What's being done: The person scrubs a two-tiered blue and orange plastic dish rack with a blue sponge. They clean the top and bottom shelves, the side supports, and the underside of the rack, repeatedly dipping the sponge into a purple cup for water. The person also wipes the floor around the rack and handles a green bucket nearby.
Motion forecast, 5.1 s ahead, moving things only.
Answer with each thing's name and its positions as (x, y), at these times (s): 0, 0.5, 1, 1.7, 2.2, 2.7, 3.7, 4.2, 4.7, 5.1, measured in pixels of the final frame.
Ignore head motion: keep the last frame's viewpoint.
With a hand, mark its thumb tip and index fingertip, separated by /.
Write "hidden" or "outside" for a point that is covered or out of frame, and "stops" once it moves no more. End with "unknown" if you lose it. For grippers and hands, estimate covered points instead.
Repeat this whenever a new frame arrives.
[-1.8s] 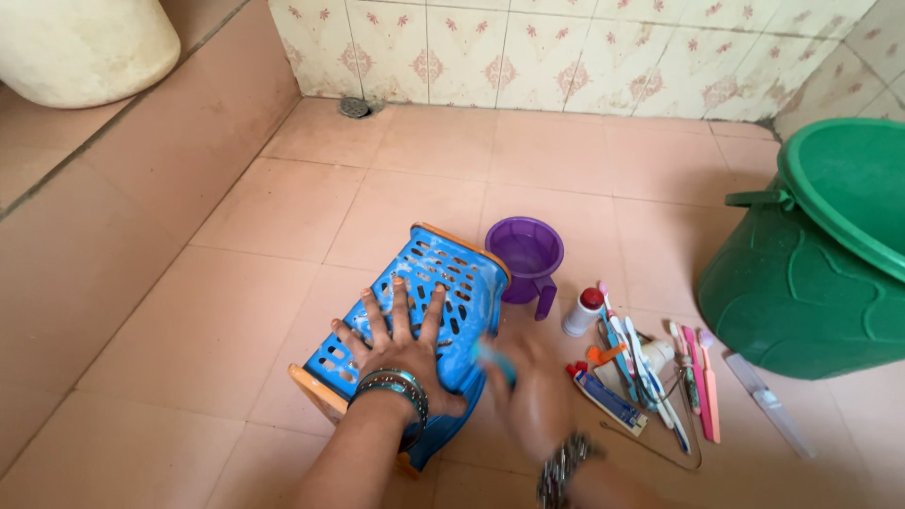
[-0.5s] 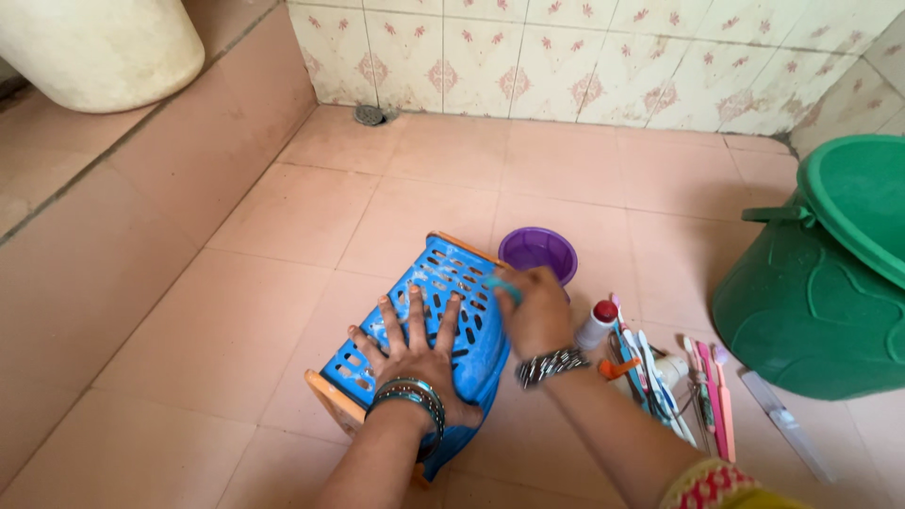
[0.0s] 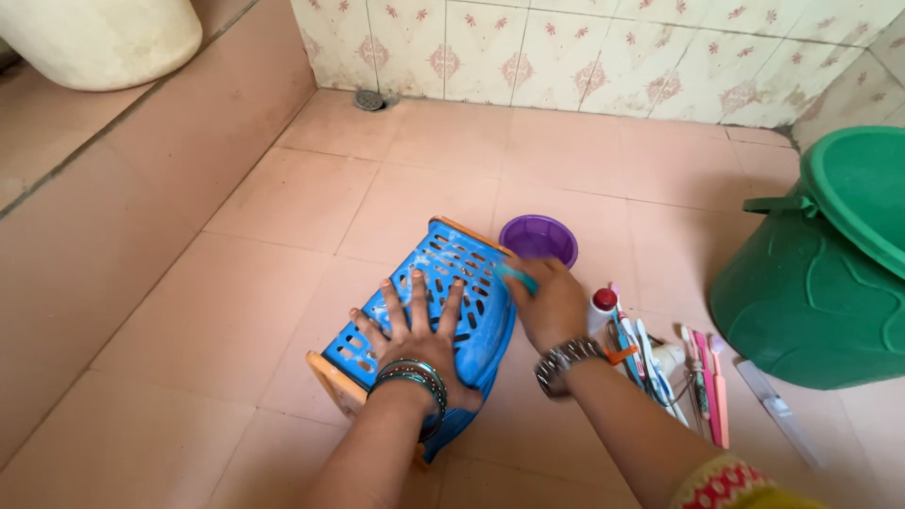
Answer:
blue and orange two-tier plastic rack: (424, 325) (426, 331) (425, 337) (426, 333) (434, 327) (433, 330) (410, 307) (389, 235) (526, 187) (505, 125)
teal-blue sponge: (516, 277) (515, 273) (491, 367) (483, 352) (455, 405) (499, 373) (570, 353) (527, 267) (509, 317) (471, 306)
left hand: (475, 413)/(456, 284) (477, 418)/(458, 288) (474, 421)/(457, 290) (473, 412)/(454, 287) (431, 337)/(412, 288) (412, 327)/(389, 281) (369, 377)/(362, 375) (322, 285)/(334, 293) (422, 250)/(393, 233) (404, 207)/(378, 200)
right hand: (510, 283)/(512, 270) (511, 279)/(519, 270) (485, 374)/(481, 345) (479, 364)/(470, 335) (453, 408)/(450, 382) (490, 384)/(488, 359) (572, 346)/(559, 336) (524, 262)/(519, 245) (526, 335)/(499, 309) (517, 345)/(477, 315)

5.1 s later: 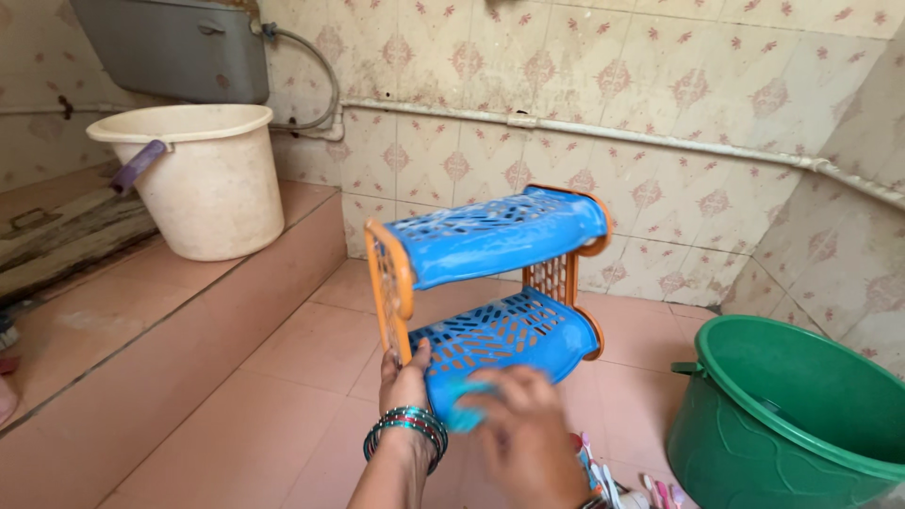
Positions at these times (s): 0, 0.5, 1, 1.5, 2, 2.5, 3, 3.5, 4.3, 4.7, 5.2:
blue and orange two-tier plastic rack: (488, 294) (498, 287) (525, 311) (522, 312) (503, 289) (463, 288) (464, 290) (459, 292) (447, 296) (458, 301) (491, 322)
teal-blue sponge: (464, 400) (455, 404) (491, 379) (505, 374) (458, 404) (504, 394) (479, 409) (536, 379) (552, 357) (538, 353) (527, 370)
left hand: (424, 341)/(405, 336) (419, 343)/(404, 338) (437, 367)/(410, 344) (432, 367)/(402, 344) (423, 351)/(411, 335) (411, 352)/(399, 344) (404, 344)/(412, 348) (403, 353)/(405, 350) (396, 361)/(398, 361) (398, 361)/(405, 362) (428, 372)/(408, 374)
right hand: (491, 427)/(467, 405) (474, 428)/(453, 409) (487, 410)/(473, 374) (497, 402)/(490, 365) (463, 445)/(445, 404) (508, 430)/(493, 404) (489, 450)/(469, 422) (539, 413)/(520, 384) (553, 393)/(531, 347) (540, 387)/(522, 345) (536, 402)/(510, 364)

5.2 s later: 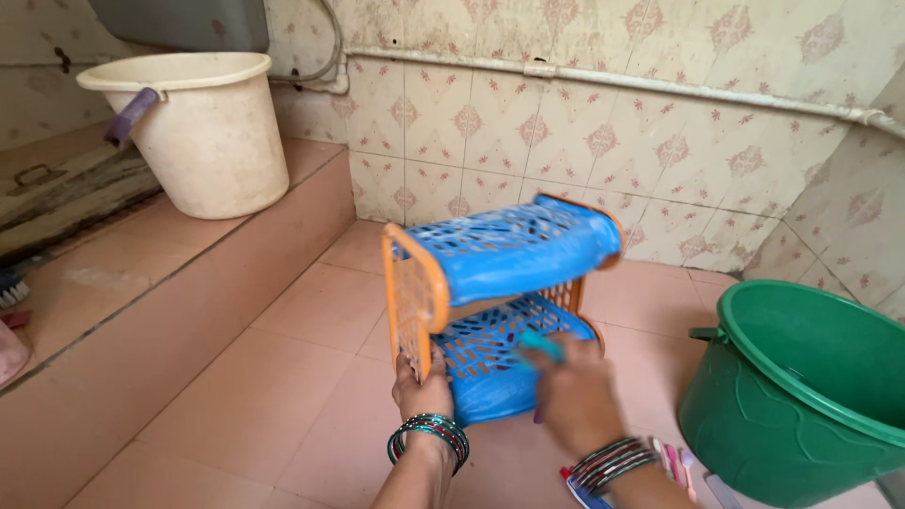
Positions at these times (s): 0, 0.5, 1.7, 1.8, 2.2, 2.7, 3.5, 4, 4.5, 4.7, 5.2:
blue and orange two-tier plastic rack: (498, 300) (523, 295) (584, 333) (582, 329) (592, 339) (602, 353) (561, 332) (541, 314) (520, 303) (512, 299) (490, 294)
teal-blue sponge: (536, 348) (484, 366) hidden hidden hidden hidden hidden (473, 369) (459, 377) (495, 361) (477, 372)
left hand: (436, 350)/(415, 352) (437, 337)/(428, 324) (474, 359)/(451, 333) (470, 361)/(450, 341) (476, 364)/(459, 342) (479, 366)/(464, 348) (464, 355)/(434, 341) (450, 350)/(423, 336) (439, 344)/(413, 333) (433, 345)/(412, 334) (424, 344)/(406, 336)
right hand: (546, 379)/(519, 342) (505, 402)/(468, 371) (492, 375)/(497, 364) (511, 366)/(517, 352) (525, 363)/(528, 343) (507, 361)/(512, 327) (544, 348)/(544, 358) (495, 375)/(475, 354) (486, 386)/(467, 367) (513, 363)/(491, 343) (482, 396)/(460, 364)

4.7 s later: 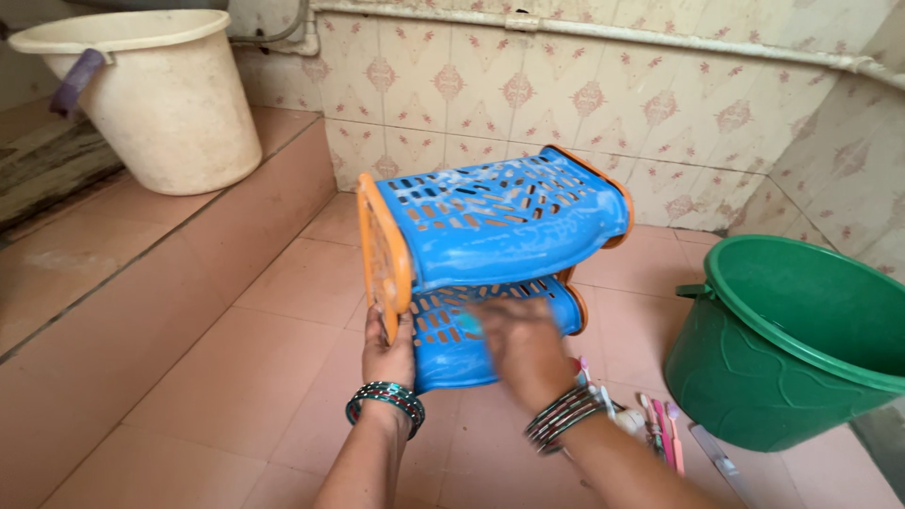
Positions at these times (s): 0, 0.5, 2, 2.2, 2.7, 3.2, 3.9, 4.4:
blue and orange two-tier plastic rack: (489, 259) (467, 255) (454, 259) (448, 260) (453, 265) (446, 257) (452, 255) (480, 257)
teal-blue sponge: (470, 324) (450, 336) (506, 316) (537, 295) (484, 335) (457, 362) (463, 381) (470, 359)
left hand: (406, 309)/(386, 299) (398, 309)/(380, 301) (394, 318)/(395, 308) (392, 319)/(398, 315) (396, 324)/(399, 318) (393, 321)/(395, 314) (403, 321)/(398, 316) (414, 316)/(409, 307)
right hand: (488, 326)/(466, 306) (456, 360)/(432, 328) (520, 335)/(510, 320) (546, 310)/(543, 306) (501, 355)/(490, 335) (468, 391)/(448, 367) (495, 399)/(451, 382) (482, 365)/(478, 333)

